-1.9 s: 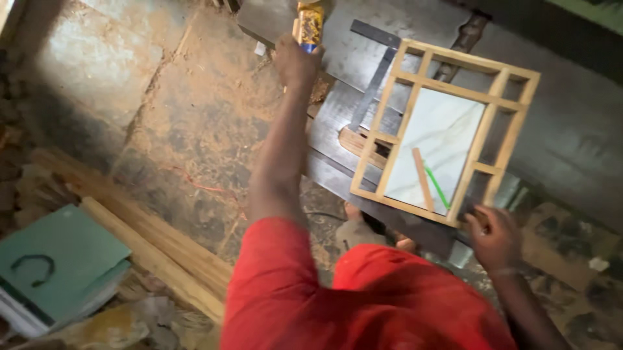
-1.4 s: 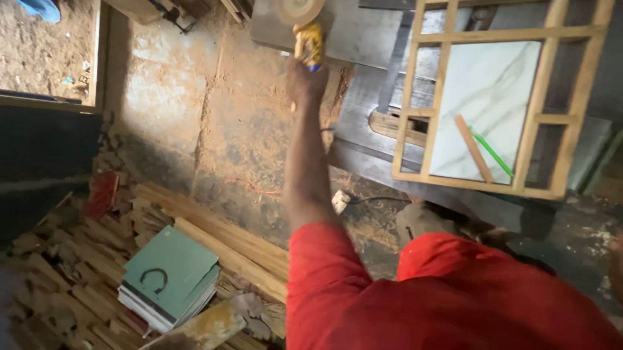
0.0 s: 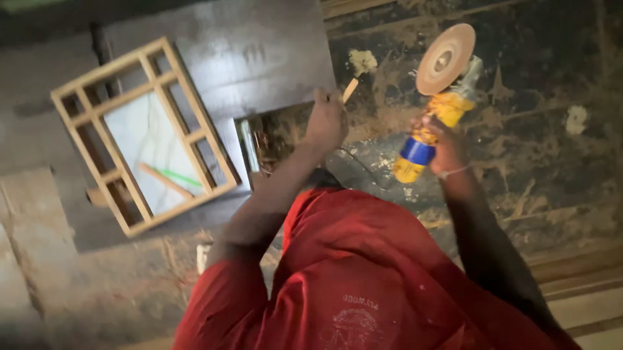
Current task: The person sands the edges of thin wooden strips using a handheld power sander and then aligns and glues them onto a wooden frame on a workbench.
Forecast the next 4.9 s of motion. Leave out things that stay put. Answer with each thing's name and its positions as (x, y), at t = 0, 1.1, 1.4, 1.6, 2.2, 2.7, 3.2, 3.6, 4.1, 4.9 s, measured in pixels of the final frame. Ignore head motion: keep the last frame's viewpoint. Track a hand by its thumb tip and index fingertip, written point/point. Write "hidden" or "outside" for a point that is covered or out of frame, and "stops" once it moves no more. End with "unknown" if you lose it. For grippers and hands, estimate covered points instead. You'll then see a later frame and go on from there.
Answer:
yellow and blue disc sander: (443, 111) (425, 86) (432, 82) (437, 81) (423, 81) (397, 96) (390, 100) (388, 104) (387, 103) (381, 103)
thin wooden strip: (342, 103) (319, 73) (330, 72) (332, 66) (336, 69) (338, 66) (341, 65) stops
left hand: (341, 114)/(340, 102) (319, 78)/(308, 66) (335, 75)/(332, 65) (359, 93)/(355, 66) (387, 136)/(389, 108) (338, 74)/(344, 58) stops
right hand: (425, 120)/(426, 111) (421, 94)/(417, 95) (423, 94)/(419, 91) (426, 90)/(423, 89) (409, 98)/(413, 90) (386, 114)/(409, 81) (377, 114)/(396, 86) (376, 116)/(396, 89) (373, 116)/(393, 90) (369, 116)/(393, 92)

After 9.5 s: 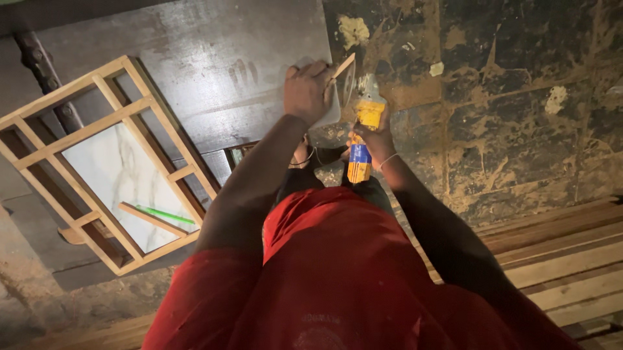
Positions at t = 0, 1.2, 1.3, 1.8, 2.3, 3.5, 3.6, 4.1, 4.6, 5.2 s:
yellow and blue disc sander: (368, 116) (407, 118) (415, 120) (432, 129) (420, 121) (373, 122) (373, 122) (370, 121) stops
thin wooden strip: (333, 76) (337, 84) (336, 92) (345, 113) (310, 84) (329, 82) stops
left hand: (332, 84)/(335, 69) (330, 86)/(338, 73) (331, 94)/(337, 85) (339, 116)/(344, 105) (307, 88)/(306, 78) (327, 89)/(325, 80) stops
right hand: (355, 127)/(380, 101) (392, 128)/(393, 119) (402, 129)/(402, 123) (417, 137)/(418, 131) (405, 131)/(405, 126) (360, 137)/(375, 109) (359, 136)/(373, 111) (356, 135)/(370, 110) stops

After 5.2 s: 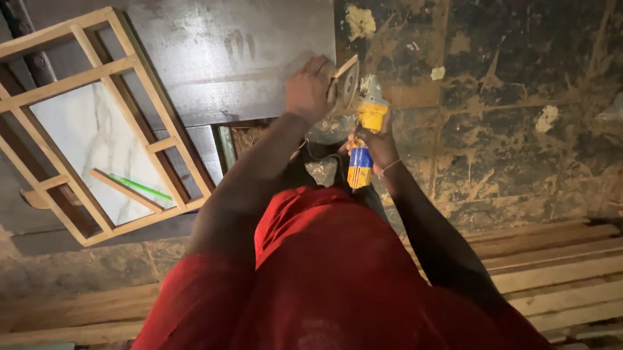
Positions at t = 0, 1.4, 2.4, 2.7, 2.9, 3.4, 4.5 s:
yellow and blue disc sander: (370, 119) (381, 128) (376, 130) (376, 125) (371, 126) (374, 130) (422, 140)
thin wooden strip: (336, 76) (341, 85) (342, 86) (343, 85) (343, 86) (344, 89) (318, 68)
left hand: (333, 85)/(332, 73) (339, 92)/(339, 83) (339, 90)/(339, 79) (339, 91)/(340, 78) (341, 92)/(341, 80) (340, 93)/(343, 81) (318, 71)/(313, 58)
right hand: (357, 131)/(370, 112) (369, 139)/(389, 113) (362, 140)/(378, 119) (362, 137)/(374, 120) (359, 136)/(373, 119) (363, 138)/(375, 125) (405, 147)/(410, 138)

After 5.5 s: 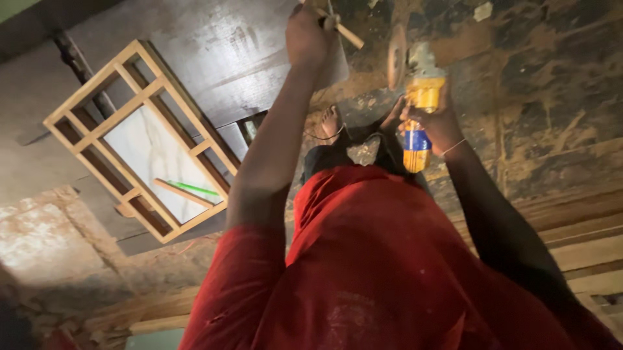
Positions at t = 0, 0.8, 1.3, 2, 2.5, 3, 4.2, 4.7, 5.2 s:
yellow and blue disc sander: (422, 97) (415, 97) (415, 98) (416, 100) (412, 96) (411, 96) (412, 96) (408, 97) (405, 99)
thin wooden strip: (336, 25) (340, 22) (343, 27) (349, 27) (349, 22) (352, 23) (347, 19) stops
left hand: (333, 18)/(323, 14) (348, 28)/(331, 14) (349, 30)/(332, 16) (349, 27)/(333, 15) (350, 24)/(330, 8) (353, 26)/(335, 10) (352, 24)/(334, 5) stops
right hand: (407, 111)/(421, 84) (404, 115)/(419, 75) (406, 115)/(418, 80) (405, 114)/(417, 85) (401, 114)/(409, 90) (399, 111)/(406, 91) (397, 110)/(403, 92) stops

